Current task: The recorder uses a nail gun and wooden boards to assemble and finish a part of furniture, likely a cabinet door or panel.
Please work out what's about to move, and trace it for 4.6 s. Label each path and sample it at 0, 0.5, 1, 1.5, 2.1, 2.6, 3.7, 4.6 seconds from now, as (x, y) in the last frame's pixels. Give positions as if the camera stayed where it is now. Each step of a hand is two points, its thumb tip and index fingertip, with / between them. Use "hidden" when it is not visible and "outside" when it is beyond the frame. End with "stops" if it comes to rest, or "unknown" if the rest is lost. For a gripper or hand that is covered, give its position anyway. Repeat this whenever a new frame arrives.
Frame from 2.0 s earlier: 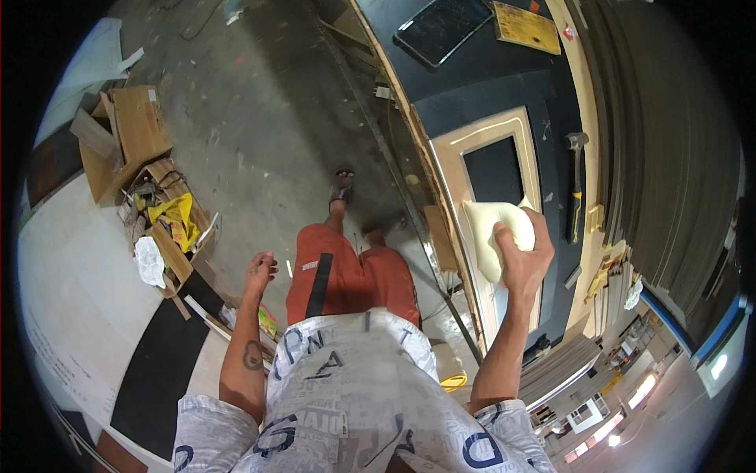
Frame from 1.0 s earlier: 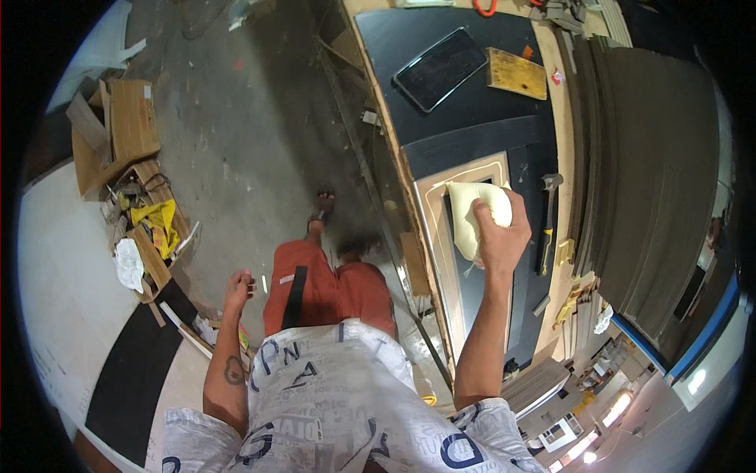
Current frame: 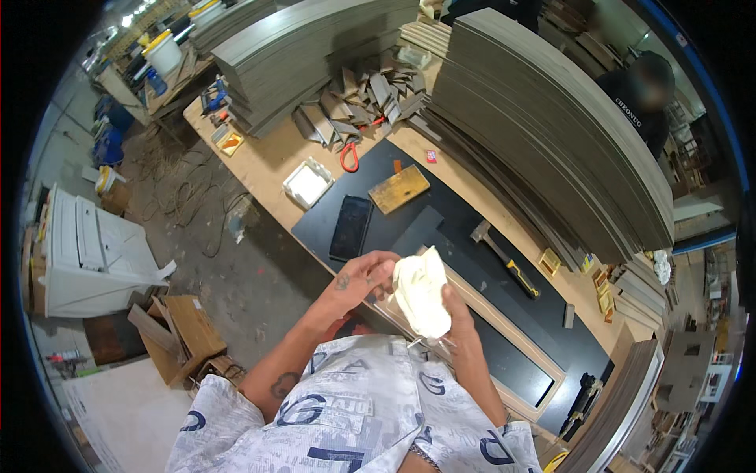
pale yellow glue bag: (422, 292) (325, 191) (317, 181) (322, 184) stops
grey wood-grain panel: (585, 89) (585, 89) (585, 89) (585, 89) (585, 89) (585, 89) (608, 190) (497, 357)
left hand: (393, 265)/(400, 263) (312, 182)/(313, 179) (301, 190)/(304, 190) (295, 196)/(299, 194) (413, 272)/(404, 268) (458, 346)/(447, 339) (573, 195)/(577, 204) (462, 349)/(460, 339)
right hand: (445, 286)/(421, 270) (321, 202)/(336, 184) (331, 206)/(334, 192) (333, 221)/(334, 212) (481, 357)/(478, 361) (615, 316)/(612, 311) (620, 332)/(627, 317) (553, 444)/(553, 436)

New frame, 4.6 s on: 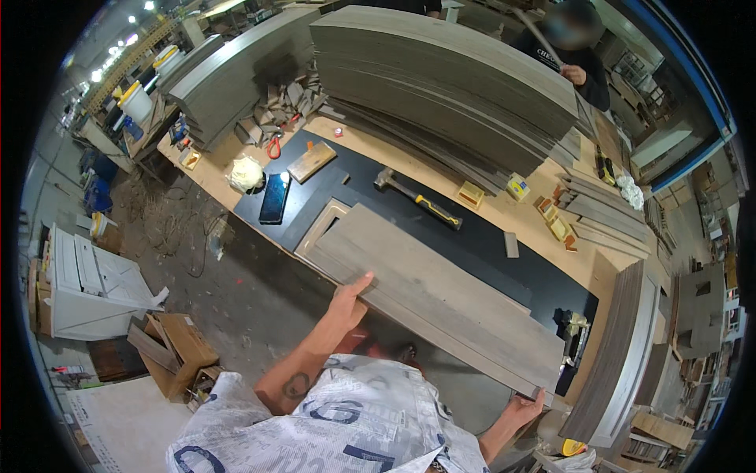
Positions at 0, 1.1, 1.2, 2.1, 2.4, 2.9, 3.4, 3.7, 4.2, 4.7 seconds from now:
grey wood-grain panel: (435, 296) (418, 290) (421, 294) (412, 291) (407, 282) (411, 283) (417, 284) (422, 285) (425, 289) (427, 291)
left hand: (369, 275)/(372, 270) (330, 271)/(336, 275) (333, 271)/(337, 275) (329, 270)/(330, 281) (338, 273)/(343, 288) (333, 269)/(330, 274) (330, 276)/(335, 277) (326, 256)/(299, 245) (331, 239)/(313, 237) (348, 225)/(332, 227)
right hand: (544, 392)/(542, 384) (517, 364)/(518, 356) (515, 365)/(515, 358) (501, 354)/(494, 362) (508, 362)/(493, 378) (532, 339)/(522, 348) (534, 338)/(538, 337) (527, 336)/(536, 334) (526, 331)/(536, 332) (531, 322)/(541, 327)

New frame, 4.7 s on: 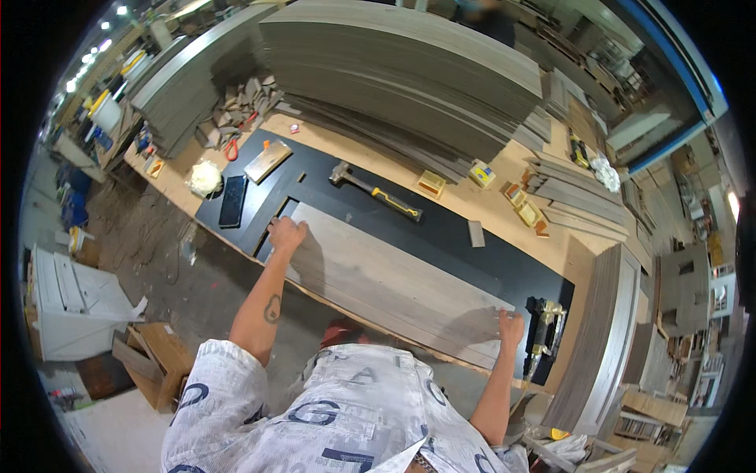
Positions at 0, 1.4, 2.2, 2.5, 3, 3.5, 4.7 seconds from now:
left hand: (306, 224)/(290, 227) (278, 248)/(265, 246) (273, 270)/(259, 255) (260, 270)/(259, 249) (258, 271)/(259, 246) (259, 273)/(261, 248) (262, 280)/(258, 252)
right hand: (502, 310)/(514, 314) (476, 349)/(489, 353) (470, 370)/(486, 372) (476, 374)/(491, 367) (478, 373)/(488, 369) (481, 374)/(490, 371) (486, 383)/(494, 379)

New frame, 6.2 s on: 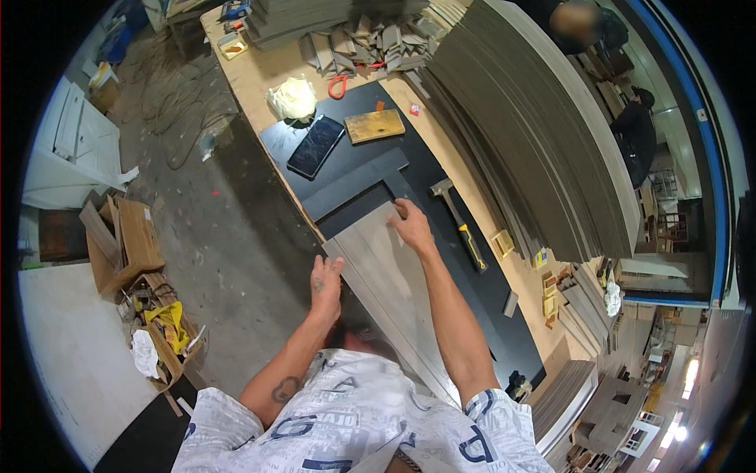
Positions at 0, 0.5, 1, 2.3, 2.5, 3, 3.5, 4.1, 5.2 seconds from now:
grey wood-grain panel: (396, 302) (413, 310) (433, 335) (421, 328) (424, 315) (398, 300) (391, 286) (414, 314) (418, 320)
left hand: (340, 258)/(321, 256) (387, 324)/(364, 310) (437, 393)/(436, 396) (428, 365)/(411, 351) (407, 337)/(394, 326) (346, 250)/(326, 247) (342, 254)/(321, 255) (346, 233)/(335, 208) (354, 214)/(335, 185)
right hand: (389, 217)/(398, 201) (444, 308)/(452, 290) (480, 369)/(486, 356) (475, 358)/(483, 345) (463, 344)/(473, 329) (402, 249)/(413, 228) (390, 229)/(401, 212) (428, 309)/(445, 300) (468, 383)/(479, 385)

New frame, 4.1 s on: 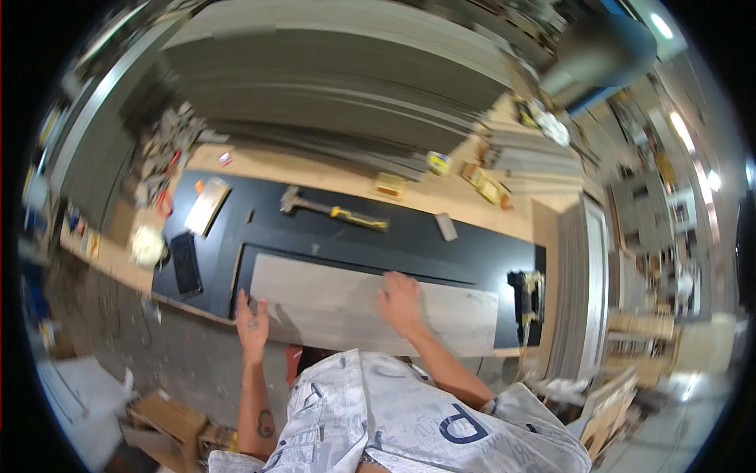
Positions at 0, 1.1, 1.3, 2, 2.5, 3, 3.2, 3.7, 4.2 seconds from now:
grey wood-grain panel: (369, 310) (380, 309) (382, 313) (432, 323) (441, 324) (439, 322) (437, 323) (429, 319) (414, 316)
left hand: (261, 300)/(241, 289) (258, 278)/(229, 270) (259, 281)/(232, 274) (476, 305)/(478, 284) (473, 302)/(472, 282) (474, 302)/(473, 283) (473, 302)/(473, 283) (473, 304)/(476, 282) (470, 305)/(469, 283)
right hand: (379, 294)/(387, 274) (480, 315)/(492, 308) (478, 319)/(490, 312) (466, 358)/(482, 347) (468, 357)/(479, 349) (469, 357)/(479, 351) (470, 358)/(479, 352) (472, 358)/(483, 349) (475, 347)/(482, 338)

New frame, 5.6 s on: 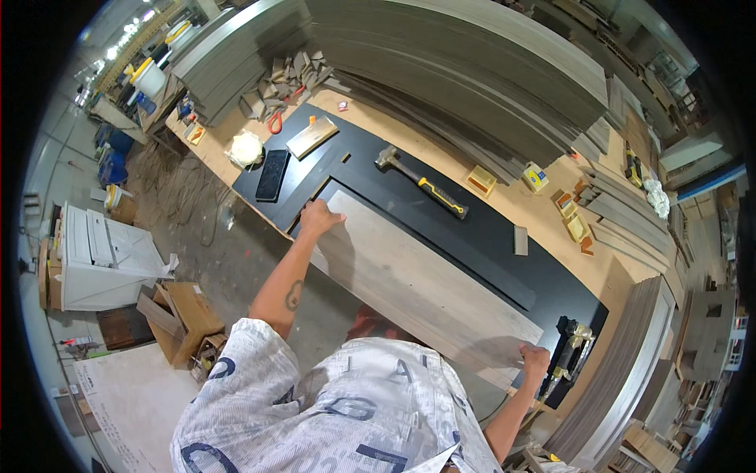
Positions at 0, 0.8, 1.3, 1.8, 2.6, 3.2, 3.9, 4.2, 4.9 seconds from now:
grey wood-grain panel: (419, 286) (416, 286) (410, 287) (421, 288) (419, 295) (422, 298) (454, 310) (454, 308) (446, 303)
left hand: (343, 220)/(324, 215) (328, 250)/(307, 244) (329, 243)/(311, 239) (350, 217)/(334, 209) (338, 212)/(326, 201) (311, 248)/(297, 239) (514, 334)/(524, 314) (520, 328)/(525, 307) (522, 329)/(525, 308)
right hand: (521, 345)/(532, 355) (502, 378)/(509, 386) (514, 364)/(523, 374) (537, 342)/(543, 349) (526, 332)/(541, 337) (500, 380)/(508, 391) (486, 387)/(509, 372) stops

